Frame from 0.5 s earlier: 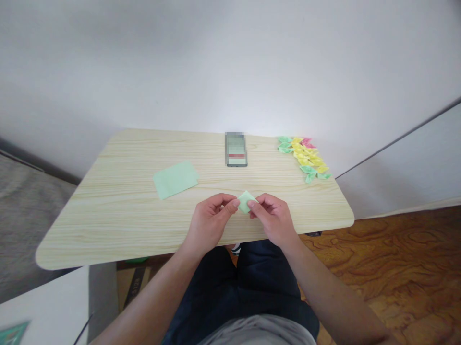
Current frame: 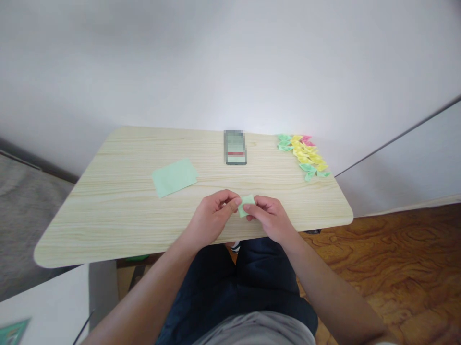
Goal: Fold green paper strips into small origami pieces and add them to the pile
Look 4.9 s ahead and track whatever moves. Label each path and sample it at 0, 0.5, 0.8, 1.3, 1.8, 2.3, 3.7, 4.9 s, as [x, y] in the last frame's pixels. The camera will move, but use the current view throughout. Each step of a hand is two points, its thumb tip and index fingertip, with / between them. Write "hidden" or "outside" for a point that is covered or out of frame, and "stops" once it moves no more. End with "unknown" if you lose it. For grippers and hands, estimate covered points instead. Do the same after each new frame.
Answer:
small folded green origami paper: [246, 204] [246, 212] [244, 208] [242, 214] [243, 227] stops
left hand: [242, 201]/[241, 207] [244, 204]/[240, 213] [241, 203]/[241, 195] [237, 213]/[241, 212] [236, 234]/[242, 227] [236, 232]/[241, 229] [236, 223]/[234, 226] [231, 228]/[238, 225]
right hand: [245, 206]/[246, 217] [246, 201]/[252, 212] [247, 201]/[249, 207] [246, 217]/[246, 212] [251, 235]/[244, 226] [252, 233]/[248, 231] [248, 222]/[251, 223] [254, 227]/[243, 225]

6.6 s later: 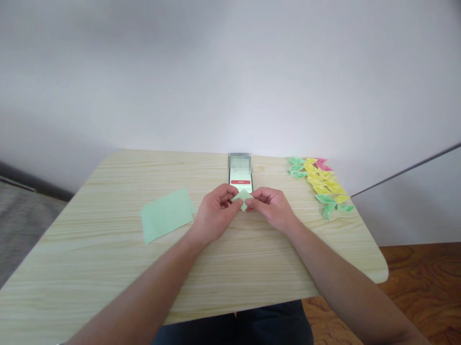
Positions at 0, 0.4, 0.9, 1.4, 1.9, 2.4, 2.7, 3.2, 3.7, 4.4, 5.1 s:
left hand: [244, 202]/[240, 197] [245, 204]/[241, 199] [243, 200]/[237, 198] [242, 204]/[244, 203] [244, 199]/[243, 198] [244, 200]/[242, 206] [244, 200]/[242, 208] [243, 200]/[243, 207] [245, 203]/[243, 201] [241, 202]/[241, 198] [244, 205]/[239, 195]

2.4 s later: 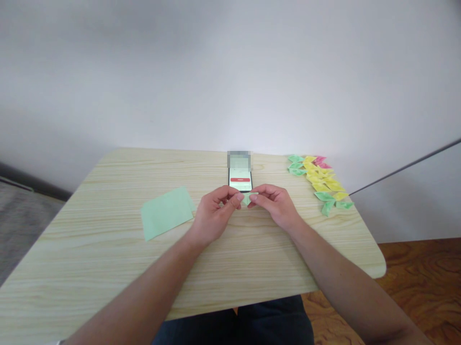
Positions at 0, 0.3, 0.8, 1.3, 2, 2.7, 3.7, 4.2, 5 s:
left hand: [243, 197]/[242, 203] [243, 197]/[242, 204] [243, 197]/[242, 204] [245, 199]/[243, 198] [241, 198]/[241, 195] [244, 201]/[238, 192] [247, 205]/[243, 200] [246, 203]/[239, 194] [244, 199]/[242, 206]
right hand: [251, 198]/[250, 195] [252, 196]/[250, 197] [252, 197]/[250, 197] [253, 195]/[253, 194] [252, 197]/[250, 193] [252, 200]/[253, 191] [249, 200]/[250, 197] [248, 204]/[248, 195] [247, 205]/[255, 208]

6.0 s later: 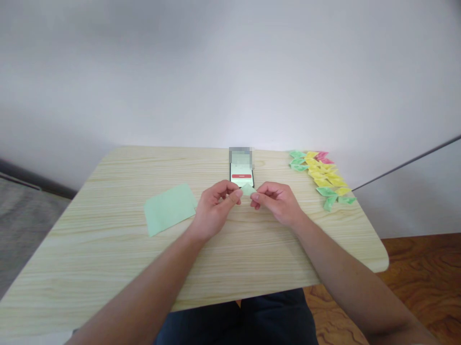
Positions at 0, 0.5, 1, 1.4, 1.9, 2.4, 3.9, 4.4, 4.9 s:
small folded green origami paper: [247, 191] [244, 193] [244, 192] [246, 196] [247, 202] [243, 195] [243, 195] [244, 197] [246, 199]
left hand: [243, 192]/[241, 197] [243, 190]/[241, 190] [243, 189]/[241, 189] [244, 193]/[243, 192] [250, 198]/[249, 199] [245, 189]/[240, 189] [243, 186]/[246, 195] [242, 187]/[237, 204] [246, 189]/[243, 206]
right hand: [253, 198]/[254, 202] [251, 199]/[253, 194] [252, 199]/[254, 192] [254, 200]/[251, 204] [254, 213]/[253, 217] [250, 204]/[249, 200] [252, 196]/[253, 195] [249, 203]/[252, 187] [251, 202]/[252, 191]

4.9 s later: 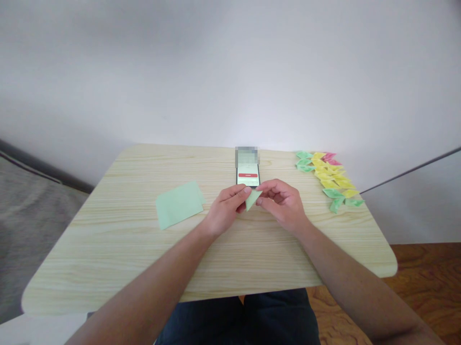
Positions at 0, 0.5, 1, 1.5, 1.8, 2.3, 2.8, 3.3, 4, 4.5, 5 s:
left hand: [253, 188]/[249, 204] [255, 189]/[251, 206] [261, 198]/[249, 205] [262, 203]/[258, 197] [259, 199]/[258, 193] [256, 197]/[256, 188] [253, 195]/[253, 189] [254, 195]/[254, 190] [254, 196]/[254, 190] [252, 194]/[251, 191] [254, 196]/[253, 194]

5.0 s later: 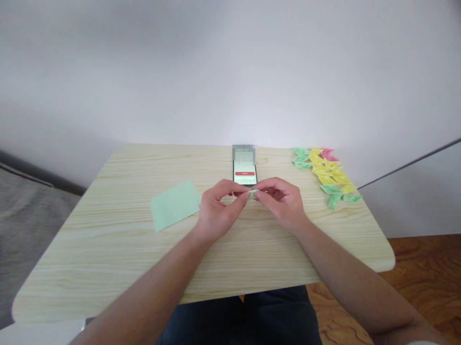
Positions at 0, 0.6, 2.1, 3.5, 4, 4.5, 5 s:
left hand: [250, 195]/[250, 193] [249, 192]/[249, 193] [250, 204]/[253, 202] [251, 202]/[252, 202] [252, 196]/[249, 187] [245, 195]/[249, 186] [246, 192]/[248, 192]
right hand: [257, 195]/[256, 190] [255, 195]/[255, 190] [256, 202]/[254, 201] [260, 193]/[260, 192] [256, 190]/[262, 184] [250, 194]/[252, 184] [251, 196]/[254, 188]

